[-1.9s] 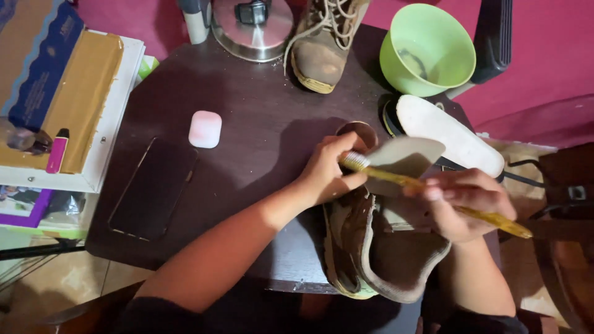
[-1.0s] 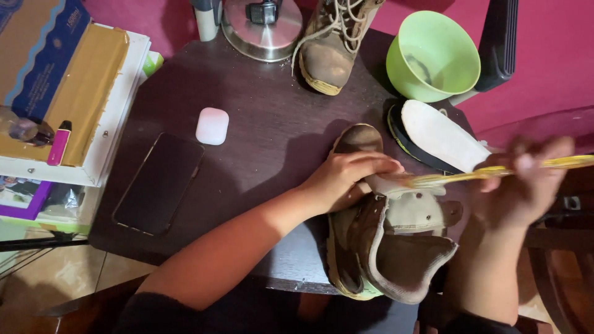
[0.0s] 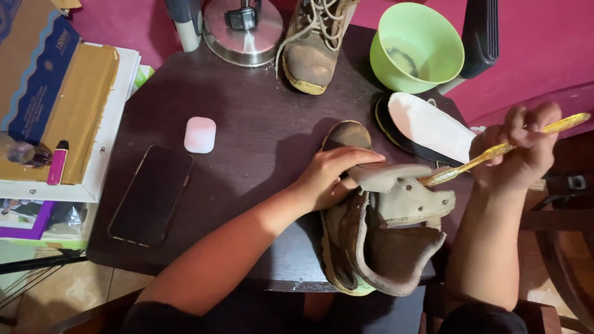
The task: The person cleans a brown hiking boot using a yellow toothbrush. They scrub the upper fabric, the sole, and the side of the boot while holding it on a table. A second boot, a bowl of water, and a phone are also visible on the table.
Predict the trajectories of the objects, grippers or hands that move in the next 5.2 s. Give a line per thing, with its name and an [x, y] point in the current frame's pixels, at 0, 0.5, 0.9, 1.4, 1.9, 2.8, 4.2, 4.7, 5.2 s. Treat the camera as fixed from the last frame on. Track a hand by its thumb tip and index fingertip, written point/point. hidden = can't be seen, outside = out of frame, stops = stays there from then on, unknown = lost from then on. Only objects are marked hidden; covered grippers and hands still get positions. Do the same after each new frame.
yellow toothbrush: [506, 148] [491, 138] [492, 129] [492, 126] [475, 129] [516, 144] [460, 160] [484, 166] [485, 162]
brown hiking boot without laces: [376, 212] [373, 211] [373, 211] [373, 211] [373, 211] [373, 211] [374, 219] [372, 221] [372, 224]
left hand: [357, 182]/[380, 158] [341, 162]/[337, 127] [196, 231]/[153, 207] [174, 244]/[135, 222] [177, 246]/[153, 220] [176, 247]/[110, 205] [349, 163]/[354, 159] [349, 162]/[352, 170] [351, 164]/[355, 171]
right hand: [514, 125]/[530, 134] [502, 121]/[516, 128] [506, 117]/[519, 121] [504, 116]/[517, 115] [491, 117]/[505, 115] [534, 126]/[551, 128] [462, 161]/[471, 142] [480, 166]/[497, 158] [484, 162]/[502, 153]

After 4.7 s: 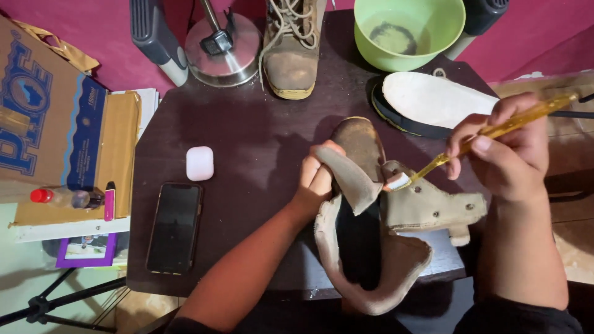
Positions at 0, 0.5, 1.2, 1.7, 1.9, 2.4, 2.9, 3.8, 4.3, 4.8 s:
yellow toothbrush: [481, 139] [480, 135] [444, 147] [444, 122] [446, 118] [464, 110] [450, 133] [414, 135] [428, 123] [438, 115]
brown hiking boot without laces: [371, 215] [374, 217] [377, 214] [378, 213] [380, 212] [379, 211] [382, 210] [373, 239] [370, 239] [368, 239]
left hand: [335, 159]/[341, 167] [340, 160]/[346, 166] [353, 165]/[354, 144] [349, 159]/[344, 129] [350, 159]/[346, 128] [349, 157]/[344, 130] [348, 159]/[344, 130] [363, 189]/[372, 163] [361, 189]/[370, 163] [356, 195]/[362, 185]
right hand: [476, 140]/[494, 127] [479, 135]/[497, 121] [441, 148]/[442, 138] [452, 105]/[456, 94] [455, 96]/[461, 93] [463, 97]/[480, 83] [438, 135]/[447, 131] [408, 138]/[411, 124] [423, 122]/[429, 110] [432, 108]/[446, 99]

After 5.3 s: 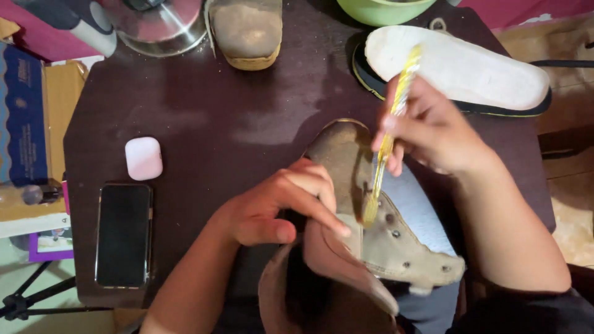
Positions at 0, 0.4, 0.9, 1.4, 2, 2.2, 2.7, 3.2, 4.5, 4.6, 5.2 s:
yellow toothbrush: [391, 135] [407, 119] [415, 174] [391, 163] [361, 141] [362, 145] [412, 119] [421, 112] [419, 103] [409, 102] [413, 91]
brown hiking boot without laces: [348, 237] [328, 235] [312, 230] [314, 230] [321, 235] [319, 234] [317, 235] [317, 233] [320, 237] [321, 240] [324, 234]
left hand: [289, 236]/[346, 234] [268, 133]/[289, 128] [281, 204]/[310, 207] [283, 200]/[260, 196] [281, 199]/[268, 193] [282, 198]/[266, 192] [278, 196]/[268, 192] [278, 197]/[268, 192] [272, 195]/[281, 183] [273, 194]/[282, 183] [312, 140]/[288, 148]
right hand: [381, 126]/[391, 114] [400, 109]/[414, 93] [440, 168]/[442, 155] [396, 160]/[402, 153] [365, 125]/[372, 129] [366, 128]/[380, 124] [410, 96]/[416, 91] [425, 93]/[434, 87] [418, 93]/[435, 78] [409, 90]/[420, 81] [410, 79]/[426, 79]

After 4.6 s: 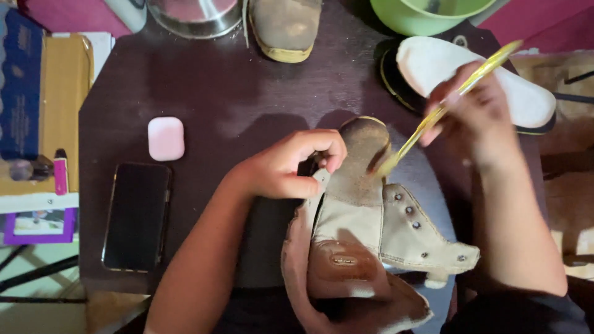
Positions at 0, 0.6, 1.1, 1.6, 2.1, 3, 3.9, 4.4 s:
yellow toothbrush: [447, 107] [451, 97] [471, 96] [443, 99] [498, 69] [515, 76] [522, 91] [493, 101]
brown hiking boot without laces: [355, 232] [345, 229] [342, 227] [348, 233] [370, 246] [345, 123] [360, 131] [350, 126]
left hand: [312, 184]/[325, 172] [346, 135]/[322, 141] [348, 139]/[339, 130] [344, 145]/[363, 125] outside/[291, 278] [288, 140]/[245, 84] [331, 126]/[277, 73] [330, 129]/[293, 108]
right hand: [450, 95]/[460, 88] [450, 86]/[466, 87] [461, 93]/[474, 71] [445, 90]/[454, 63] [520, 47]/[532, 46] [563, 42]/[554, 49] [563, 61]/[564, 58] [510, 89]/[531, 82]

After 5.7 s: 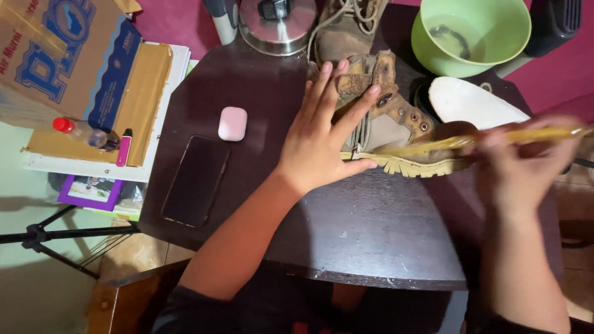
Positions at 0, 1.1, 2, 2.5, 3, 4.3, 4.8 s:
yellow toothbrush: [484, 140] [517, 137] [553, 251] outside [576, 141] [523, 152] [538, 156]
brown hiking boot without laces: [385, 122] [390, 124] [399, 120] [394, 122] [391, 128] [388, 118] [392, 120]
left hand: [377, 166]/[376, 93] [372, 167]/[374, 92] [372, 165]/[374, 88] [376, 164]/[376, 86] [373, 167]/[372, 95] [370, 158]/[361, 94] [371, 159]/[359, 93]
right hand: [488, 131]/[533, 128] [524, 126]/[565, 118] [545, 265]/[551, 254] outside outside [578, 133]/[562, 138] [574, 140]/[577, 147]

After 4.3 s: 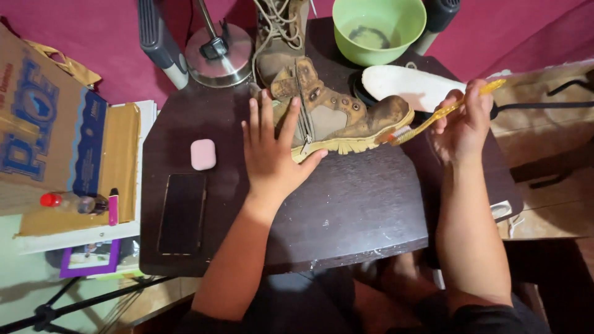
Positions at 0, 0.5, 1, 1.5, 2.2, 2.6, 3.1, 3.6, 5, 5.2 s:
yellow toothbrush: [447, 110] [462, 110] [445, 112] [447, 115] [415, 127] [451, 112] [458, 109] [457, 108] [444, 119] [398, 131]
right hand: [480, 83]/[472, 91] [482, 89]/[488, 94] [466, 92]/[471, 99] [453, 102]/[467, 110] [434, 107]/[447, 109] [476, 94]/[486, 102] [473, 93]/[481, 99] [468, 93]/[477, 102] [448, 102]/[463, 109] [406, 118]/[420, 123]

